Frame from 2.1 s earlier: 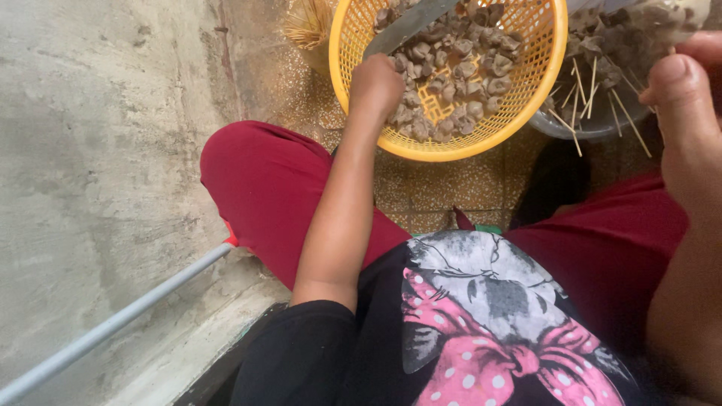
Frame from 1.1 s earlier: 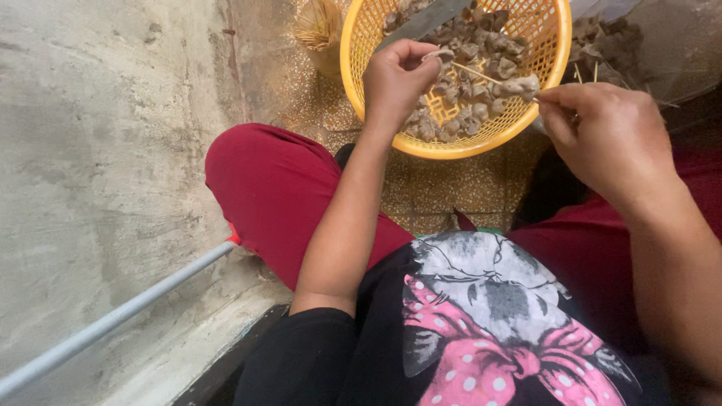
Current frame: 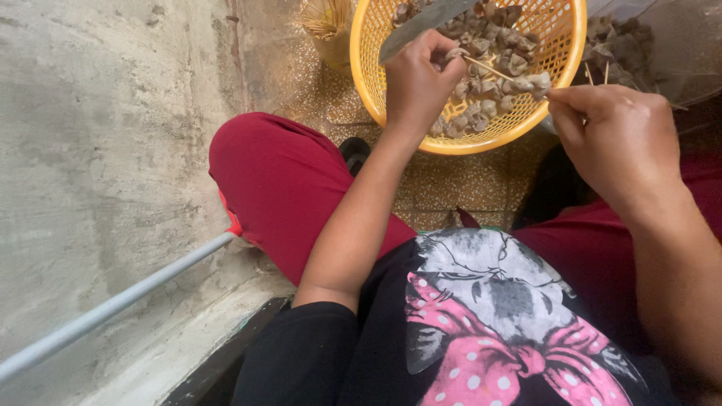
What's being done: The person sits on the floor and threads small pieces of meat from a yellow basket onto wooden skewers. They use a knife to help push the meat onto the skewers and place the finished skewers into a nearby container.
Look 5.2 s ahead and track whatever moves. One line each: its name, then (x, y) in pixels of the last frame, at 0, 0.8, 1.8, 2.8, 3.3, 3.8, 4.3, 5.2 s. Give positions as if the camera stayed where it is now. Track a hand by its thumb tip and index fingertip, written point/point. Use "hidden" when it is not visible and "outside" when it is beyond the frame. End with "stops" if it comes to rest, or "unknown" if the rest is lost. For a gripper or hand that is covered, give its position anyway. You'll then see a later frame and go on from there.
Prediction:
wooden skewer: (508, 78) (504, 79) (500, 55) (523, 46) (529, 40) (506, 69) (504, 62) (506, 61)
grey meat piece: (530, 85) (522, 83) (520, 63) (524, 51) (544, 54) (520, 78) stops
grey meat piece: (453, 55) (466, 65) (463, 25) (493, 26) (514, 35) (491, 63) (493, 60) (495, 56)
grey meat piece: hidden hidden hidden hidden hidden (444, 40) (447, 19) (456, 14)
left hand: (456, 55)/(454, 55) (466, 56)/(469, 63) (443, 17)/(449, 10) (476, 32)/outside (426, 84)/(429, 79) (462, 56)/(457, 26) (441, 24)/(441, 1) (453, 25)/outside
right hand: (551, 101)/(554, 91) (540, 96)/(550, 95) (539, 89)/(542, 78) (563, 85)/(567, 77) (577, 84)/(583, 76) (545, 97)/(555, 90) (548, 97)/(558, 85) (553, 100)/(559, 88)

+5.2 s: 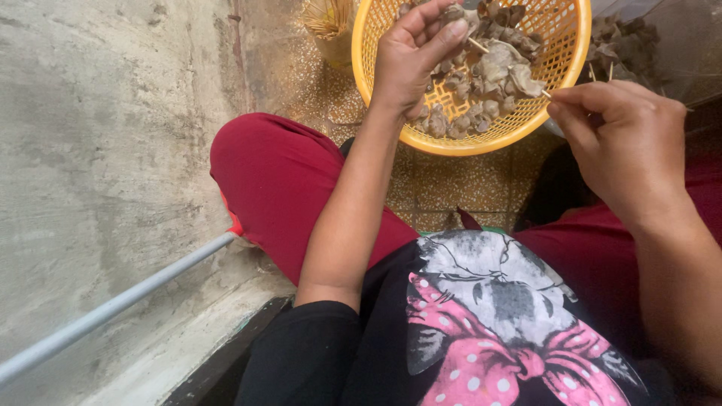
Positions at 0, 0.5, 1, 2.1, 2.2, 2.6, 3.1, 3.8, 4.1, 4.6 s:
wooden skewer: (510, 67) (507, 62) (507, 61) (514, 46) (522, 47) (516, 48) (509, 52) (509, 53) (509, 58) (513, 54)
grey meat piece: (526, 81) (523, 76) (522, 73) (531, 59) (536, 62) (527, 71) (523, 80) (532, 76) (532, 80) (537, 72)
grey meat piece: (499, 61) (497, 52) (496, 49) (505, 36) (511, 35) (508, 26) (510, 45) (506, 50) (507, 54) (508, 48)
grey meat piece: (460, 19) (471, 19) (474, 17) (483, 4) outside outside (480, 2) (474, 11) (476, 18) (480, 17)
left hand: (457, 30)/(455, 0) (463, 28)/(462, 8) (464, 25)/(466, 15) (508, 68)/(522, 56) (514, 71)/(529, 53) (487, 38)/(499, 18) (490, 48)/(500, 26) (462, 17)/(463, 2) (461, 17)/(468, 7) (460, 25)/(467, 7)
right hand: (556, 106)/(562, 94) (544, 99)/(551, 96) (541, 97)/(540, 94) (551, 100)/(548, 92) (551, 95)/(544, 89) (546, 95)/(536, 94) (544, 104)/(529, 105) (542, 99)/(544, 101) (545, 106)/(543, 102) (546, 96)/(550, 94)

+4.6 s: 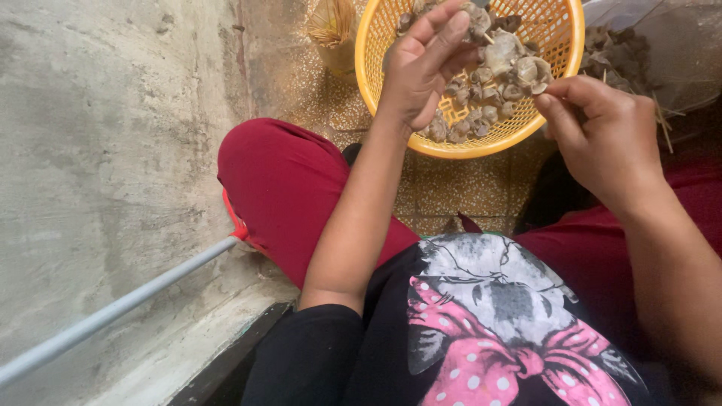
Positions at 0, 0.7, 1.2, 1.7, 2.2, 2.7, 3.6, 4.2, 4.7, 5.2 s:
wooden skewer: (509, 56) (514, 47) (515, 58) (695, 56) hidden hidden hidden hidden hidden hidden
grey meat piece: (532, 74) (531, 72) (533, 75) (690, 61) hidden hidden hidden hidden hidden hidden
grey meat piece: (503, 51) (504, 39) (504, 50) (678, 35) hidden hidden hidden hidden hidden hidden
grey meat piece: (476, 21) (481, 6) (481, 22) hidden hidden hidden hidden hidden hidden hidden
bunch of wooden skewers: hidden hidden hidden hidden hidden hidden hidden hidden (336, 1) outside
left hand: (456, 29)/(463, 11) (501, 59)/(509, 44) (528, 83)/(532, 84) (457, 40)/(448, 21) (358, 26)/(357, 13) (315, 34)/(309, 19) (323, 28)/(321, 6) (325, 17)/(330, 16) outside outside
right hand: (541, 97)/(545, 96) (546, 99)/(544, 97) (547, 96)/(556, 97) (698, 74)/(702, 70) (620, 81)/(666, 44) (614, 104)/(653, 50) (597, 117)/(630, 57) (595, 120)/(629, 58) (589, 127)/(615, 65) (637, 55)/(664, 14)

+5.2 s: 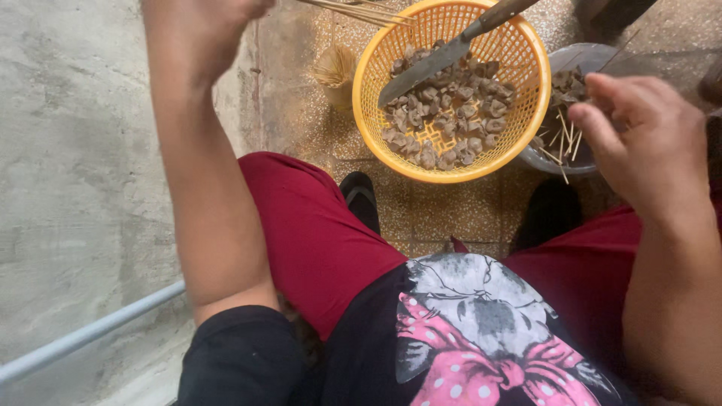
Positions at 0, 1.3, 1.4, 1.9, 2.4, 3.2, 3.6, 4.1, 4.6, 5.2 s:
wooden skewer: hidden (498, 60) (546, 57) (586, 68) (459, 95) (448, 89) (449, 85) (452, 89) stops
bunch of wooden skewers: (355, 11) (429, 129) (439, 118) stops
grey meat piece: hidden hidden hidden hidden (393, 36) (399, 39) (398, 38) (403, 40) (417, 45) (430, 49)
left hand: (280, 5)/(272, 11) (389, 104)/(393, 91) (395, 116)/(401, 113) (416, 131)/(418, 131) (381, 40)/(385, 22) (393, 43)/(391, 21) (389, 37)/(385, 20) (398, 39)/(392, 20) (410, 44)/(407, 29) (419, 51)/(418, 34)
right hand: (573, 114)/(592, 83) (540, 89)/(537, 86) (559, 84)/(552, 78) (596, 100)/(594, 71) (513, 138)/(508, 120) (501, 138)/(491, 113) (503, 139)/(491, 112) (503, 140)/(490, 113) (496, 136)/(487, 113) (494, 137)/(486, 116)

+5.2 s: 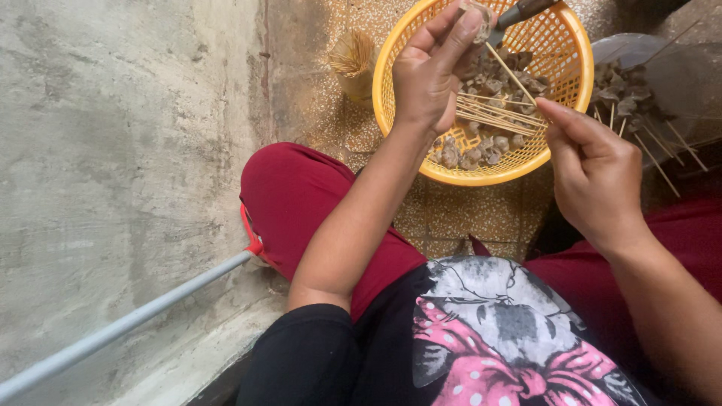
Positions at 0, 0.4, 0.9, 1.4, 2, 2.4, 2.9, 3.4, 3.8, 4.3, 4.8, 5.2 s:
wooden skewer: (511, 74) (526, 63) (541, 51) (585, 58) (565, 78) (535, 93) (540, 87) (546, 85) (546, 86) (544, 76) (546, 63) (541, 59)
grey meat piece: (479, 23) (515, 32) (560, 68) (608, 75) (589, 94) (557, 103) (561, 97) (564, 94) (569, 96) (562, 94) (568, 85) (562, 79)
grey meat piece: hidden hidden hidden hidden hidden (477, 69) (494, 58) (508, 62) (503, 55) (509, 38) (549, 64) (537, 53)
left hand: (468, 26)/(466, 5) (502, 40)/(505, 20) (547, 72)/(553, 56) (518, 138)/(523, 141) (511, 131)/(510, 129) (488, 74)/(489, 62) (494, 63)/(496, 49) (509, 61)/(510, 52) (492, 46)/(503, 38) (498, 33)/(508, 10) (530, 58)/(540, 41) (524, 43)/(526, 12)
right hand: (553, 128)/(545, 104) (561, 116)/(553, 92) (577, 102)/(577, 89) (635, 100)/(638, 85) (617, 120)/(619, 99) (593, 131)/(582, 114) (591, 122)/(585, 113) (595, 121)/(587, 109) (601, 122)/(597, 98) (586, 125)/(586, 102) (595, 114)/(588, 97) (592, 115)/(588, 95)

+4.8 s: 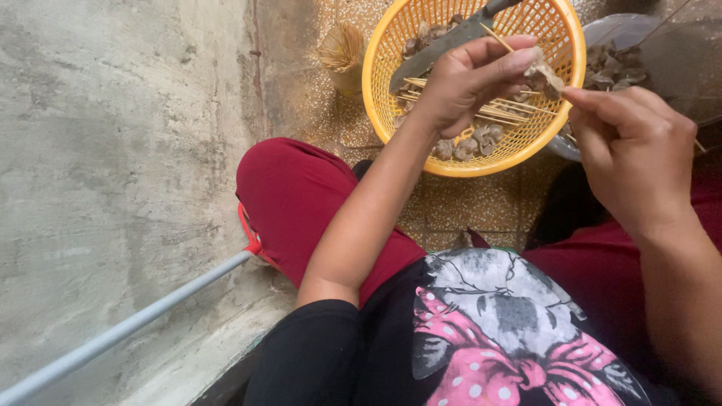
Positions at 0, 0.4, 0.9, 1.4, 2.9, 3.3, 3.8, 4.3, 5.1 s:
wooden skewer: (527, 62) (522, 58) (527, 73) (526, 74) (517, 74) (520, 68) stops
grey meat piece: (532, 62) (519, 52) (525, 65) (523, 67) (516, 70) (521, 65) (519, 65) (514, 64) (512, 66)
grey meat piece: hidden hidden hidden hidden (457, 13) (470, 12) (477, 17) (487, 16) (483, 29)
left hand: (513, 57)/(522, 40) (506, 43)/(507, 12) (425, 114)/(426, 110) (435, 145)/(438, 141) (460, 25)/outside (469, 24)/outside (475, 28)/outside (486, 25)/(481, 13) (485, 26)/(483, 2)
right hand: (578, 110)/(570, 93) (575, 111)/(570, 92) (579, 110)/(578, 98) (581, 113)/(581, 95) (574, 122)/(567, 99) (576, 122)/(571, 97) (574, 120)/(570, 98) (557, 119)/(555, 101) (563, 121)/(559, 104)

